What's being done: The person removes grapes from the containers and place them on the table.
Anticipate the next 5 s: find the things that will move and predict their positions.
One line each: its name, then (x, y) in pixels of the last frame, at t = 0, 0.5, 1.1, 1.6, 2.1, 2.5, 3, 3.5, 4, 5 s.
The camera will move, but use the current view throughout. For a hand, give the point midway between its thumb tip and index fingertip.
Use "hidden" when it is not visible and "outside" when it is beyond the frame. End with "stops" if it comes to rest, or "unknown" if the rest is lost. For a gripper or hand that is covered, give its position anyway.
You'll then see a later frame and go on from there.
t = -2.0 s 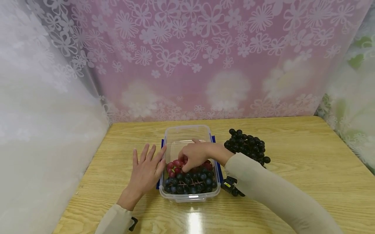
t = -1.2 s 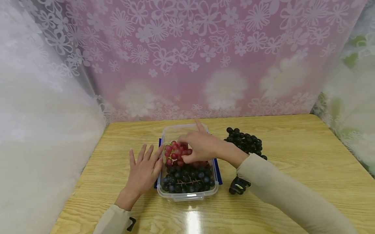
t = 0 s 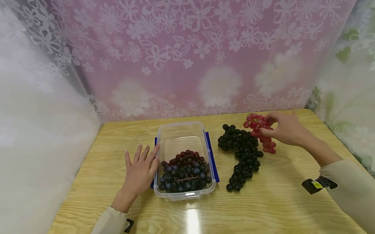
light red grape bunch: (261, 131) (271, 143) (268, 151) (268, 151) (271, 150) stops
right hand: (263, 126) (275, 136) (271, 142) (270, 142) (272, 141) (267, 131) (238, 135) (204, 151) (189, 166) (181, 175)

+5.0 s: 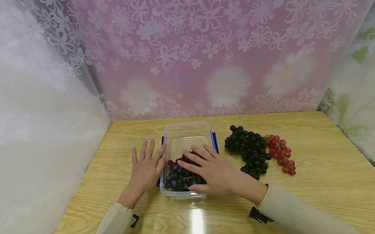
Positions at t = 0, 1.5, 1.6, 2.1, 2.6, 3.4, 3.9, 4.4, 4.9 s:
blue-black grape bunch: (183, 179) (183, 179) (183, 179) (182, 180) (183, 179) (184, 176) (186, 169) (191, 162) (205, 145)
right hand: (187, 175) (190, 178) (190, 178) (192, 177) (191, 175) (193, 174) (193, 171) (194, 164) (207, 144)

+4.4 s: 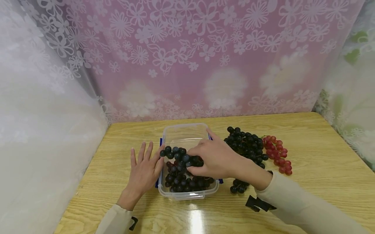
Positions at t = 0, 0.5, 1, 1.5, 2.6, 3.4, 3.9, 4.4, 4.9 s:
blue-black grape bunch: (187, 159) (199, 142) (242, 126) (290, 126) (301, 153) (295, 152) stops
right hand: (192, 164) (205, 145) (246, 125) (292, 122) (299, 149) (297, 140) (273, 134) (238, 136) (205, 149)

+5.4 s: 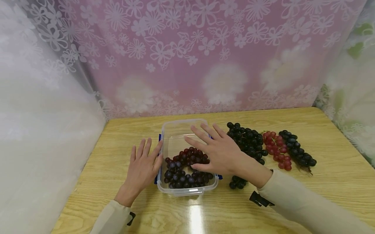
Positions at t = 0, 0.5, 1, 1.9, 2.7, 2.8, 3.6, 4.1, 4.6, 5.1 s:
dark red grape bunch: (191, 157) (191, 157) (191, 157) (187, 160) (187, 159) (186, 158) (188, 156) (188, 153) (193, 143) (223, 126)

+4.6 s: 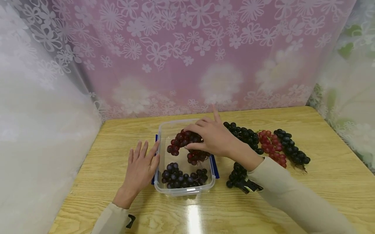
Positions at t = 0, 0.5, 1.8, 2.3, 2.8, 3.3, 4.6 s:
dark red grape bunch: (190, 143) (219, 126) (309, 133) (304, 141) stops
right hand: (189, 138) (220, 118) (318, 123) (308, 133) (304, 134) (309, 129) (231, 135)

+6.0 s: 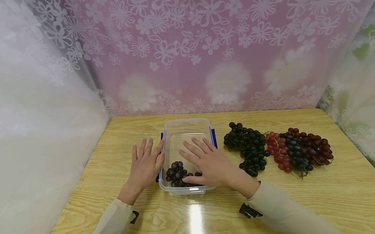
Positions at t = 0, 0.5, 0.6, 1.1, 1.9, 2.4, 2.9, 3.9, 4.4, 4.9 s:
dark purple grape bunch: (180, 176) (180, 176) (180, 176) (180, 174) (180, 175) (180, 175) (180, 175) (184, 175) (183, 171) (186, 162)

